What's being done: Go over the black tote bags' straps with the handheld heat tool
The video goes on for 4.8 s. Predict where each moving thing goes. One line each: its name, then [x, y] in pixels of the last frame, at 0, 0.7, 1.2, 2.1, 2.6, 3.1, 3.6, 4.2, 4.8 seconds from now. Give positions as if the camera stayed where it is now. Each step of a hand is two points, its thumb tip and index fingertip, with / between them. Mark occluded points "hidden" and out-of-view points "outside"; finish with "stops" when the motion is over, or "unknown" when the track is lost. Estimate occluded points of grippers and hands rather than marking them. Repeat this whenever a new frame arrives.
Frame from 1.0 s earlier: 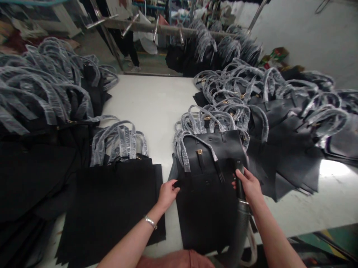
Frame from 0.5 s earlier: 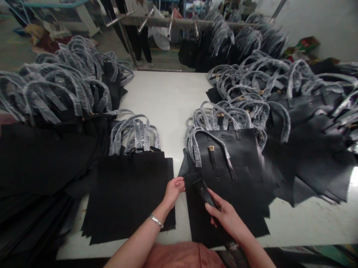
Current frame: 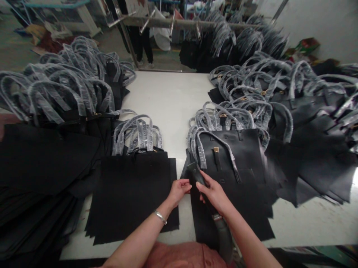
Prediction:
black handheld heat tool with hose: [200, 184] [230, 209] [289, 258] outside [270, 234] [255, 210] [249, 208] [251, 204] [232, 198]
black tote bag panel with wrapped handle: [228, 210] [221, 208] [221, 202] [251, 233] [218, 209] [213, 207] [213, 209] stops
left hand: [193, 184]/[192, 184] [198, 185]/[195, 184] [200, 187]/[195, 185] [309, 206]/[300, 196] [223, 201]/[230, 201] [221, 203]/[227, 201] [223, 208]/[227, 208] [223, 208]/[226, 208] [223, 214]/[224, 214]
right hand: [198, 184]/[199, 172] [228, 215]/[228, 196] [287, 248]/[281, 244] [318, 264]/[319, 255] [274, 240]/[267, 224] [255, 211]/[254, 199] [247, 209]/[246, 197] [250, 206]/[248, 194] [232, 202]/[229, 187]

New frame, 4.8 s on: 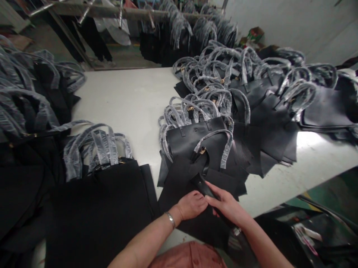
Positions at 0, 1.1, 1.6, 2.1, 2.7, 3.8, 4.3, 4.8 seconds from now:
black handheld heat tool with hose: [207, 191] [233, 198] [239, 201] [236, 201] [239, 201] [256, 191] [264, 205] [257, 196]
black tote bag panel with wrapped handle: [199, 204] [200, 208] [153, 234] [74, 240] [168, 171] stops
black tote bag panel with wrapped handle: [199, 144] [199, 144] [199, 144] [199, 144] [203, 155] [207, 170] [208, 167] [210, 166]
left hand: [205, 207]/[206, 206] [194, 172]/[190, 162] [135, 195]/[124, 203] [41, 189]/[36, 189] [205, 162]/[206, 149] [207, 177]/[209, 163] [206, 178]/[210, 164] [206, 182]/[210, 168]
right hand: [207, 195]/[204, 180] [231, 207]/[233, 193] [236, 204]/[236, 189] [233, 202]/[234, 189] [239, 206]/[238, 194] [253, 178]/[249, 173] [262, 199]/[258, 191] [255, 185]/[248, 180]

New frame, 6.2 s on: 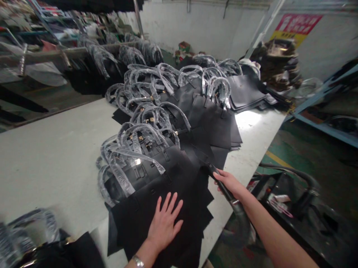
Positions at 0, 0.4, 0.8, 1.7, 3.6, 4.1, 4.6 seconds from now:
black handheld heat tool with hose: [220, 182] [208, 180] [196, 183] [181, 194] [123, 229] [144, 243] [142, 239]
black tote bag panel with wrapped handle: [165, 220] [168, 221] [172, 227] [170, 238] hidden [165, 247] [162, 246]
left hand: [179, 218]/[183, 201] [185, 226]/[187, 207] [190, 234]/[190, 212] [191, 236]/[188, 212] unknown
right hand: [212, 171]/[210, 169] [204, 177]/[202, 168] [190, 179]/[188, 173] [176, 197]/[180, 184] [113, 247]/[128, 214] [137, 257]/[147, 228] [136, 253]/[146, 225]

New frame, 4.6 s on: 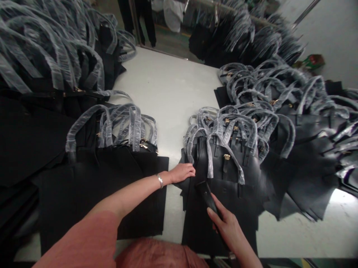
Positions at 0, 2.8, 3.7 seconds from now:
black handheld heat tool with hose: [209, 201] [268, 240] [229, 242]
black tote bag panel with wrapped handle: [220, 221] [216, 211] hidden
left hand: [195, 174]/[193, 176] [215, 179]/[217, 181] unknown
right hand: [209, 207]/[210, 194] [270, 250]/[265, 225] [231, 252]/[228, 224]

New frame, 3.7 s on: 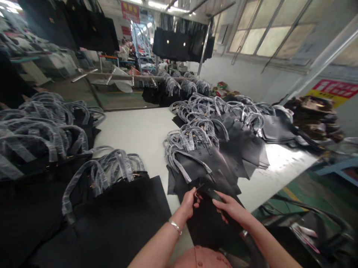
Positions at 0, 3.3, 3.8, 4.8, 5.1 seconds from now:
black handheld heat tool with hose: [213, 197] [268, 195] [234, 194] [222, 187] [224, 177]
black tote bag panel with wrapped handle: hidden [218, 197] [214, 209] [215, 205] [213, 203]
right hand: [214, 198]/[210, 190] [271, 201]/[269, 197] [233, 193]/[229, 188] [222, 187]/[220, 182] [220, 178]/[221, 172]

